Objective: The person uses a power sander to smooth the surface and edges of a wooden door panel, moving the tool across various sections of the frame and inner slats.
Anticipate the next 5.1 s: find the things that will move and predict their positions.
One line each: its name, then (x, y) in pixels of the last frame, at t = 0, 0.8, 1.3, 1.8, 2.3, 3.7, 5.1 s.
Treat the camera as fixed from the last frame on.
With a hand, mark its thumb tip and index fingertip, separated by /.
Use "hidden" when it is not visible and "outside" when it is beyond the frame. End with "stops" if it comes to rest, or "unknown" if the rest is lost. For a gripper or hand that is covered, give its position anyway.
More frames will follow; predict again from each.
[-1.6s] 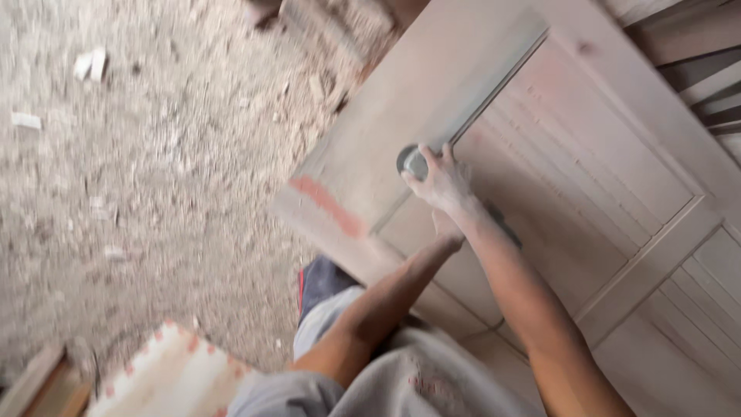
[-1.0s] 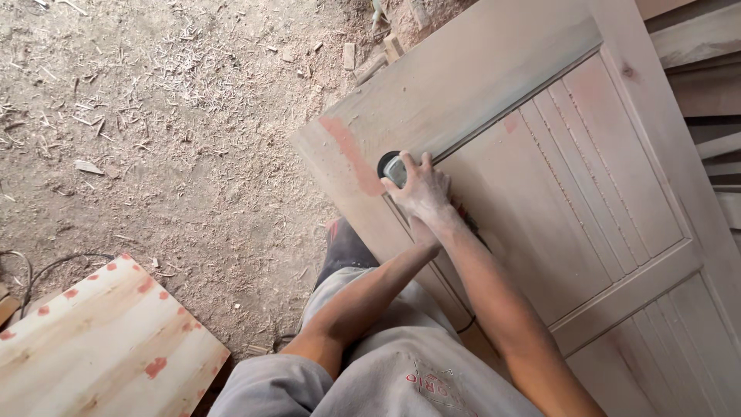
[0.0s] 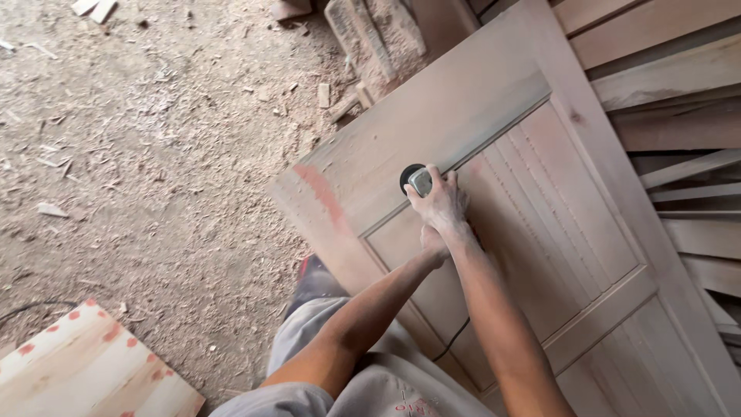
handheld power sander with black disc: (421, 183) (466, 167) (360, 205) (370, 207) (440, 166) (419, 178) (389, 180)
left hand: (469, 227)/(454, 219) (500, 217)/(487, 206) (419, 251)/(409, 237) (429, 246)/(417, 233) (475, 209)/(461, 200) (468, 219)/(451, 206) (441, 195)/(429, 190)
right hand: (407, 190)/(428, 168) (452, 163)/(476, 151) (343, 211)/(362, 187) (354, 213)/(373, 192) (427, 160)/(448, 152) (404, 179)/(422, 161) (376, 184)/(391, 159)

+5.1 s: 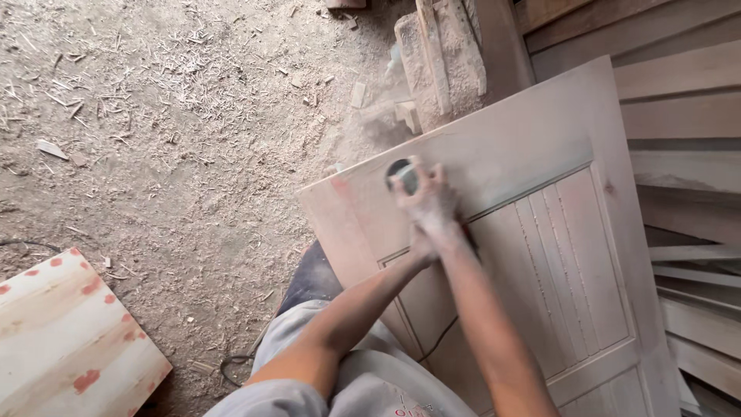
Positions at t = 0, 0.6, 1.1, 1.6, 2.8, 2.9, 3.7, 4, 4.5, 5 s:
handheld power sander with black disc: (406, 180) (385, 172) (348, 184) (434, 162) (429, 136) (407, 136) (499, 309) (489, 311) (431, 210) (478, 303)
left hand: (460, 205)/(445, 197) (426, 193)/(424, 188) (389, 206)/(389, 193) (481, 201)/(465, 187) (466, 199)/(453, 178) (441, 201)/(429, 182) (469, 367)/(472, 326) (459, 365)/(466, 336) (418, 272)/(417, 249) (447, 349)/(451, 330)
right hand: (393, 182)/(413, 157) (372, 176)/(392, 152) (333, 192)/(350, 163) (422, 165)/(442, 140) (423, 133)/(443, 114) (406, 140)/(429, 113) (486, 310)/(509, 309) (483, 311)/(507, 311) (419, 219)/(462, 214) (468, 296)/(504, 315)

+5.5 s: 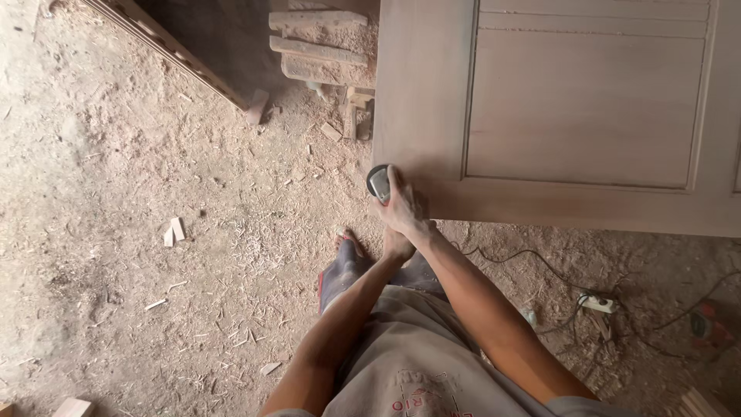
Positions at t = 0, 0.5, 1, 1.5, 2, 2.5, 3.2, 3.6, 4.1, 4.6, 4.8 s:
handheld power sander with black disc: (381, 184) (453, 193) (532, 205) (428, 198) (391, 195) (455, 204) (500, 215) (438, 218) (394, 219) (466, 218) (501, 214)
right hand: (375, 199)/(394, 163) (445, 206)/(470, 176) (522, 212)/(553, 197) (419, 204)/(445, 184) (382, 205)/(404, 178) (447, 210)/(471, 189) (491, 221)/(519, 204) (427, 229)/(455, 202) (386, 233)/(405, 202) (457, 228)/(485, 204) (492, 222)/(521, 198)

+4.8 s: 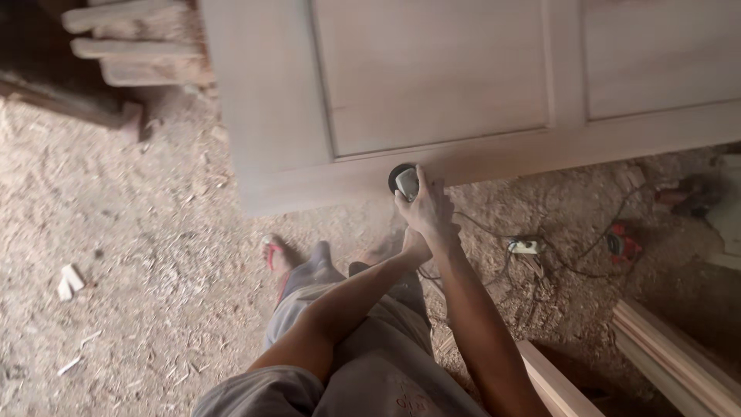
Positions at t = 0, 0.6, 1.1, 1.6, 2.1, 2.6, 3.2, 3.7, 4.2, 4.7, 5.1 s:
handheld power sander with black disc: (406, 184) (488, 155) (492, 150) (387, 174) (322, 180) (396, 162) (487, 145) (561, 131) (504, 131) (385, 133) (328, 153)
left hand: (449, 226)/(442, 220) (523, 202)/(512, 196) (522, 196)/(514, 191) (435, 210)/(428, 204) (382, 205)/(376, 200) (446, 193)/(437, 187) (528, 189)/(516, 184) (590, 177)/(578, 172) (532, 178)/(523, 173) (442, 165)/(416, 158) (389, 177)/(380, 174)
right hand: (397, 195)/(420, 164) (482, 160)/(507, 136) (484, 155)/(512, 131) (379, 184)/(398, 154) (314, 193)/(326, 154) (386, 170)/(404, 137) (485, 150)/(505, 122) (560, 134)/(581, 116) (503, 132)/(523, 110) (380, 142)/(397, 107) (322, 165)/(334, 130)

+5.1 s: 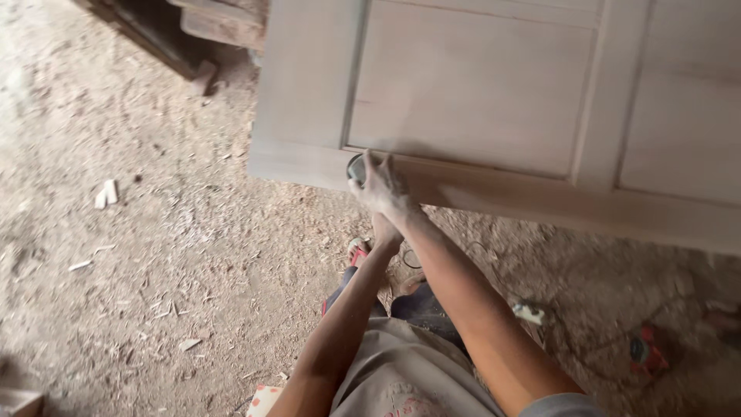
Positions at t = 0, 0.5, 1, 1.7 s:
handheld power sander with black disc: (359, 171) (451, 195) (606, 205) (445, 191)
left hand: (414, 206)/(406, 201) (495, 241)/(488, 229) (615, 255)/(610, 244) (484, 239)/(470, 227)
right hand: (351, 183)/(369, 152) (447, 202)/(473, 175) (603, 202)/(642, 195) (440, 200)/(467, 171)

